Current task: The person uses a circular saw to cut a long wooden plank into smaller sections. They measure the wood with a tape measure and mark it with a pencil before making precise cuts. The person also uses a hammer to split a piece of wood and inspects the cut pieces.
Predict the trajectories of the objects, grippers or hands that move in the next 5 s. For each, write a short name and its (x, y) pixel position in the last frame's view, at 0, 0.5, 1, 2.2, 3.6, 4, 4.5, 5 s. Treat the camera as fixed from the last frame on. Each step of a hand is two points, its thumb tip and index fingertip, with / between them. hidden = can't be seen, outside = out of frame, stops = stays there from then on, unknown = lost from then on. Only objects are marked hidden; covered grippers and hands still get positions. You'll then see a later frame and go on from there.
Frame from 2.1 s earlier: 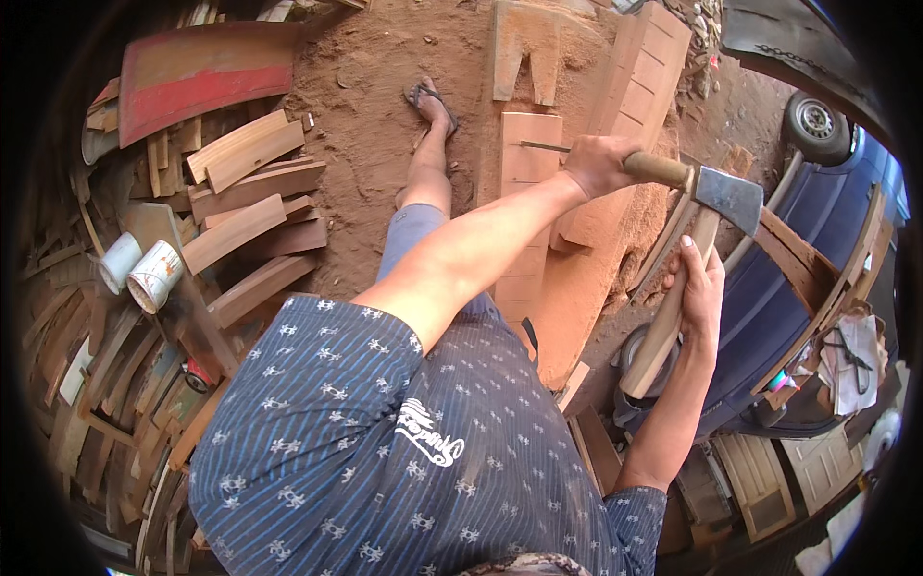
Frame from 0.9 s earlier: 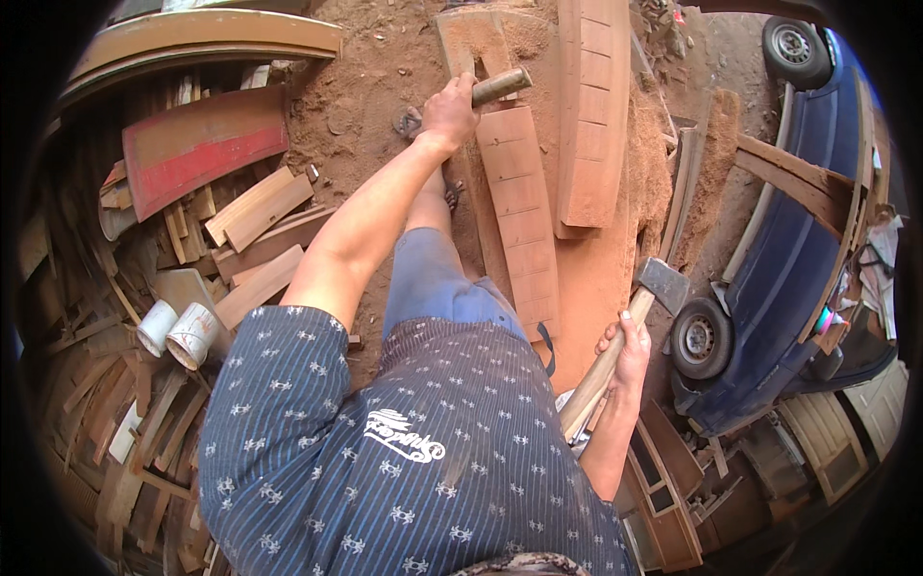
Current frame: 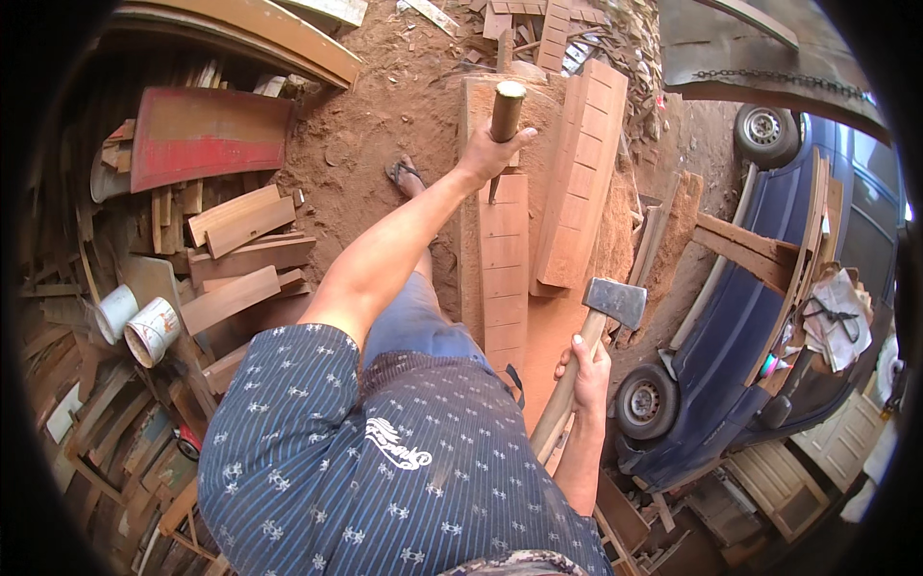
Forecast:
wooden-handled chisel: (502, 137) (518, 150) (503, 140) (517, 151) (604, 308) (742, 306) (805, 253) (802, 261)
wooden-handled hatchet: (581, 360) (626, 297) (604, 153) (603, 262) (550, 341) stops
left hand: (535, 136)/(519, 143) (556, 150)/(542, 147) (537, 132)/(527, 129) (530, 162)/(520, 151) (599, 396)/(643, 377) outside outside outside
right hand: (578, 337)/(576, 345) (613, 277)/(610, 279) (569, 134)/(581, 146) (585, 243)/(588, 253) (593, 312)/(601, 290) (714, 324)/(726, 314) (785, 273)/(800, 274) (794, 282)/(790, 283)

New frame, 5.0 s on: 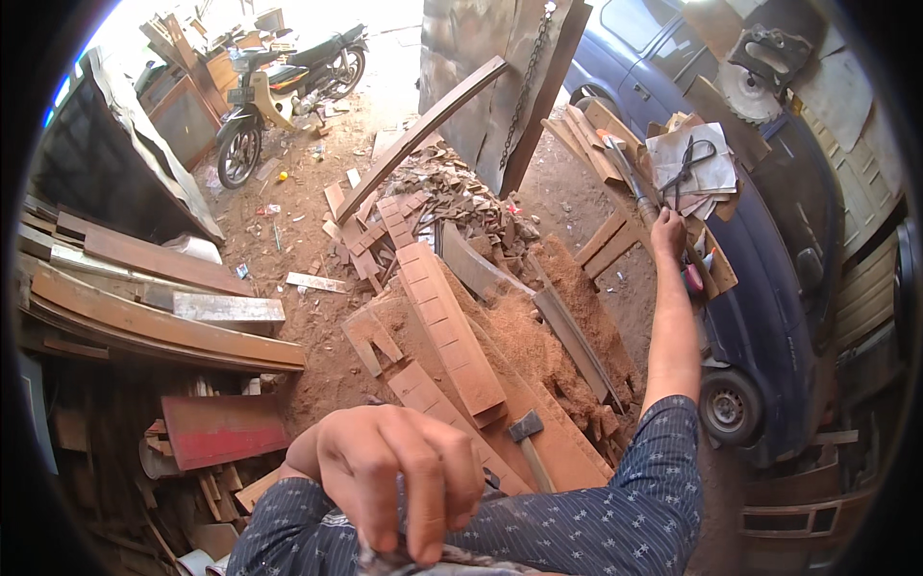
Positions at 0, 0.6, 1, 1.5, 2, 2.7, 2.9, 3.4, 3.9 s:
wooden-handled hatchet: (535, 458) (535, 458) (535, 458) (535, 458) (535, 458) (535, 458) (535, 458) (536, 466) (506, 450)
long metal nail: hidden hidden hidden (502, 409) hidden hidden hidden (379, 371) (391, 378)
left hand: (373, 538)/(386, 545) (471, 477)/(492, 457) (486, 469)/(474, 425) (483, 430)/(501, 406) (415, 445)/(421, 433) (359, 437)/(357, 427) (368, 403)/(369, 398) (380, 368)/(376, 367) (390, 373)/(384, 370)
right hand: (661, 207)/(664, 211) (666, 214)/(667, 211) (655, 227)/(657, 221) (494, 413)/(489, 416) (490, 475)/(515, 447) (462, 471)/(484, 446) (508, 454)/(529, 441) (530, 457)/(542, 449) (511, 444)/(515, 441)

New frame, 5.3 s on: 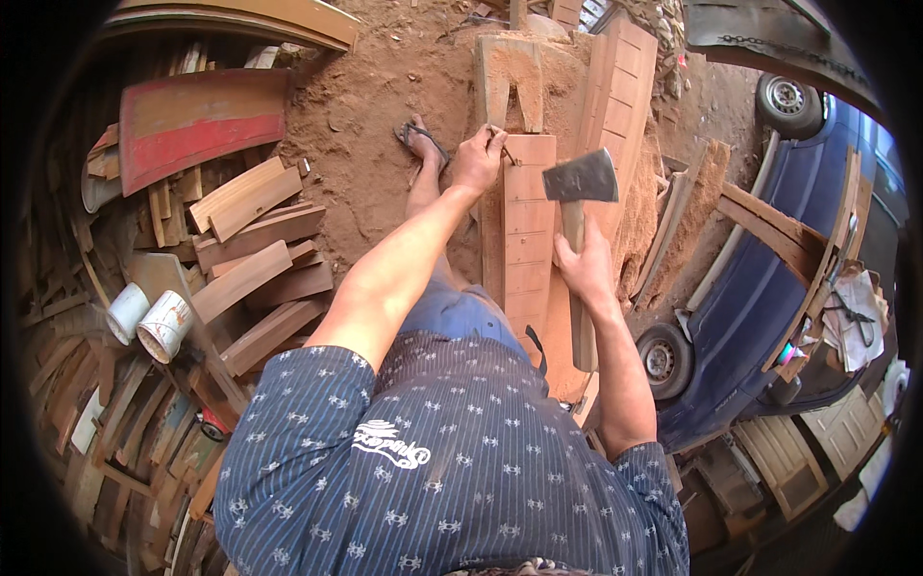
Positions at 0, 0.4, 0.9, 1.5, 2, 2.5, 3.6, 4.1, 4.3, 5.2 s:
wooden-handled hatchet: (578, 252) (577, 300) (569, 300) (568, 328) (568, 312) (594, 274) (591, 255) (575, 254) (581, 262) (590, 313)
long metal nail: (503, 145) (478, 147) (523, 139) (549, 182) (545, 171) (547, 173) (543, 169) (543, 171) (539, 172) (514, 174)
left hand: (502, 133)/(499, 135) (486, 138)/(490, 145) (525, 139)/(524, 133) (554, 205)/(577, 185) (551, 196)/(573, 176) (554, 191)/(574, 170) (555, 180)/(568, 165) (548, 187)/(564, 171) (549, 185)/(565, 171) (552, 207)/(569, 191)
right hand: (561, 236)/(574, 216) (563, 279)/(572, 270) (554, 282)/(561, 270) (558, 309)/(565, 304) (558, 292)/(564, 285) (588, 244)/(596, 238) (588, 218)/(602, 207) (574, 224)/(588, 213) (581, 230)/(594, 220) (588, 290)/(598, 285)

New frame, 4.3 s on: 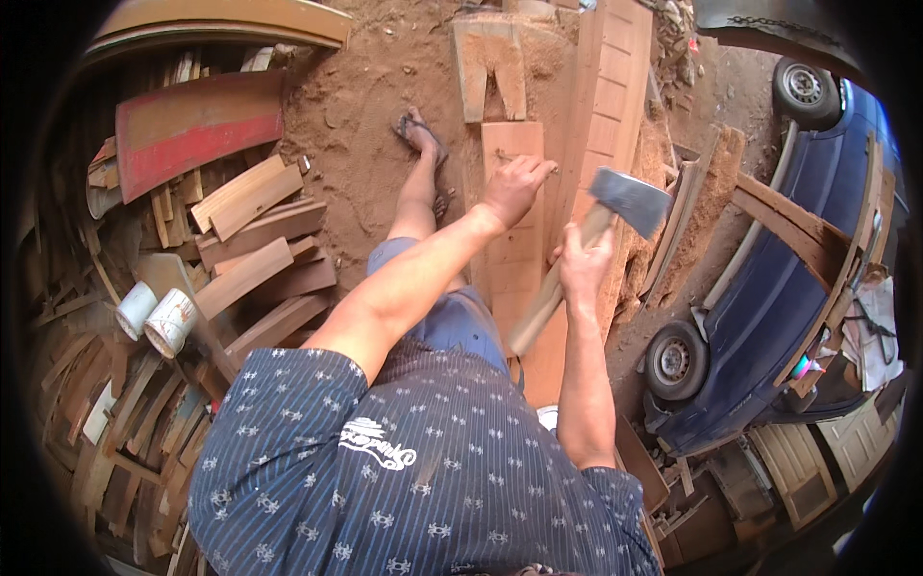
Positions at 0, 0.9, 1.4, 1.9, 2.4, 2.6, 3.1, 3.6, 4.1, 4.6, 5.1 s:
wooden-handled hatchet: (574, 259) (585, 314) (563, 321) stops
short wooden plank with marked lines: (515, 238) (515, 238) (515, 238) (515, 238) (515, 238) (515, 238) (515, 238) (515, 221) (480, 350) (480, 329) (519, 382)
long metal nail: (525, 161) (502, 164) (535, 213) (570, 272) hidden hidden hidden hidden hidden hidden hidden
left hand: (536, 175)/(553, 160) (545, 199)/(563, 181) (503, 196)/(518, 189) (554, 267)/(565, 264) (582, 279)/(604, 252) (502, 254)/(510, 220) (384, 245)/(373, 217) (363, 232)/(358, 203) (339, 309)/(544, 284) (441, 351)/(533, 304) (595, 446)/(627, 432)
right hand: (570, 224)/(587, 213) (580, 290)/(592, 285) (558, 300)/(565, 295) (564, 301)/(581, 287) (703, 291)/(704, 277) (816, 328)/(815, 319) (466, 265)/(514, 231) (488, 270)/(543, 231) (501, 386)/(544, 340) (492, 346)/(538, 293) (529, 380)/(530, 380)

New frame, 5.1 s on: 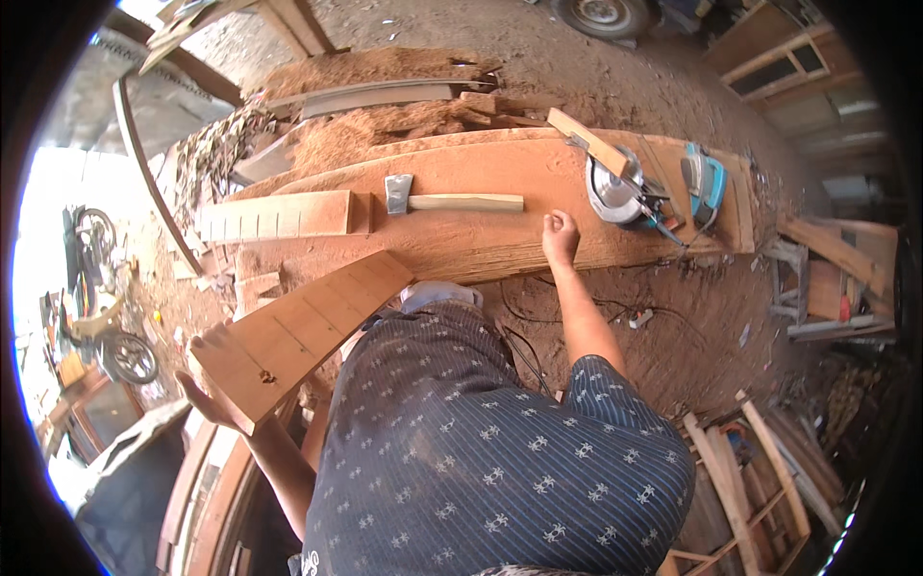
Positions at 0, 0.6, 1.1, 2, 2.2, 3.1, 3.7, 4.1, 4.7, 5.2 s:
short wooden plank with marked lines: (300, 334) (350, 333) (513, 383) (660, 258) (657, 263) (666, 251) (665, 245) (664, 251) (653, 271) (655, 269)
metal pincers: hidden hidden hidden hidden hidden (690, 220) (705, 216) (691, 217) (680, 234) (700, 239)
left hand: (178, 379)/(193, 345) (237, 327)/(262, 303) (401, 423)/(416, 390) (622, 237)/(631, 218) (619, 240)/(625, 219) (648, 195)/(649, 182) (643, 187)/(651, 176) (641, 199)/(645, 184) (619, 242)/(632, 223) (626, 229)/(641, 221)
right hand: (541, 216)/(547, 214) (568, 300)/(568, 304) (667, 262)/(665, 264) (695, 234)/(699, 213) (699, 242)/(697, 222) (708, 225)/(696, 212) (719, 202)/(717, 209) (710, 207)/(697, 203) (693, 230)/(683, 223) (716, 226)/(702, 226)

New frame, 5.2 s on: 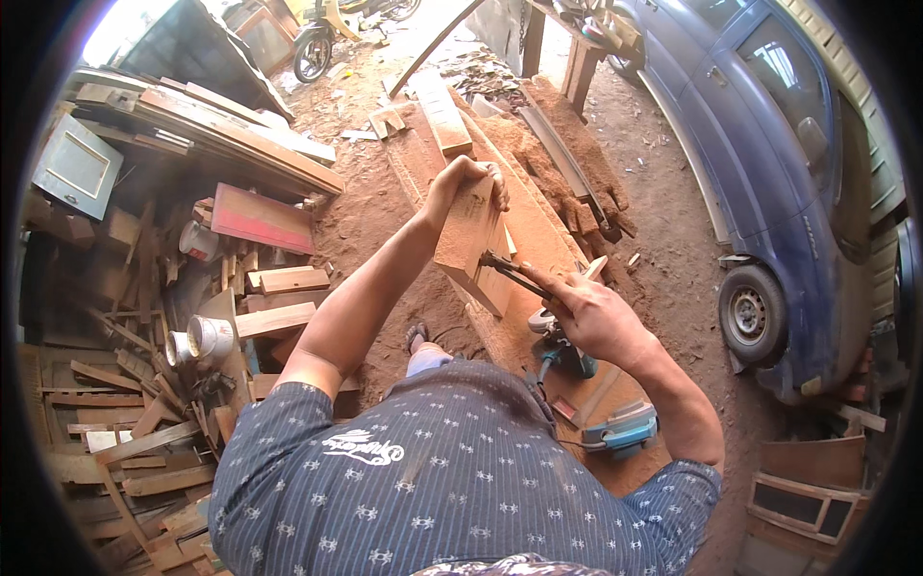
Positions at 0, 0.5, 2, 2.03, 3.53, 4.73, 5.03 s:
short wooden plank with marked lines: (473, 242) (472, 239) (466, 244) (466, 243) (233, 429) (192, 383) (209, 345)
metal pincers: (522, 278) (520, 272) (509, 276) (509, 275) (252, 315) (344, 308) (438, 270)
left hand: (478, 169)/(493, 189) (474, 161)/(491, 182) (461, 165)/(479, 185) (459, 165)/(478, 184) (204, 437)/(212, 427) (164, 378)/(175, 380) (168, 326)/(181, 333)
right hand: (553, 316)/(530, 260) (544, 305)/(528, 260) (533, 300)/(519, 259) (531, 301)/(515, 260) (254, 326)/(258, 322) (343, 317)/(347, 315) (434, 281)/(442, 277)

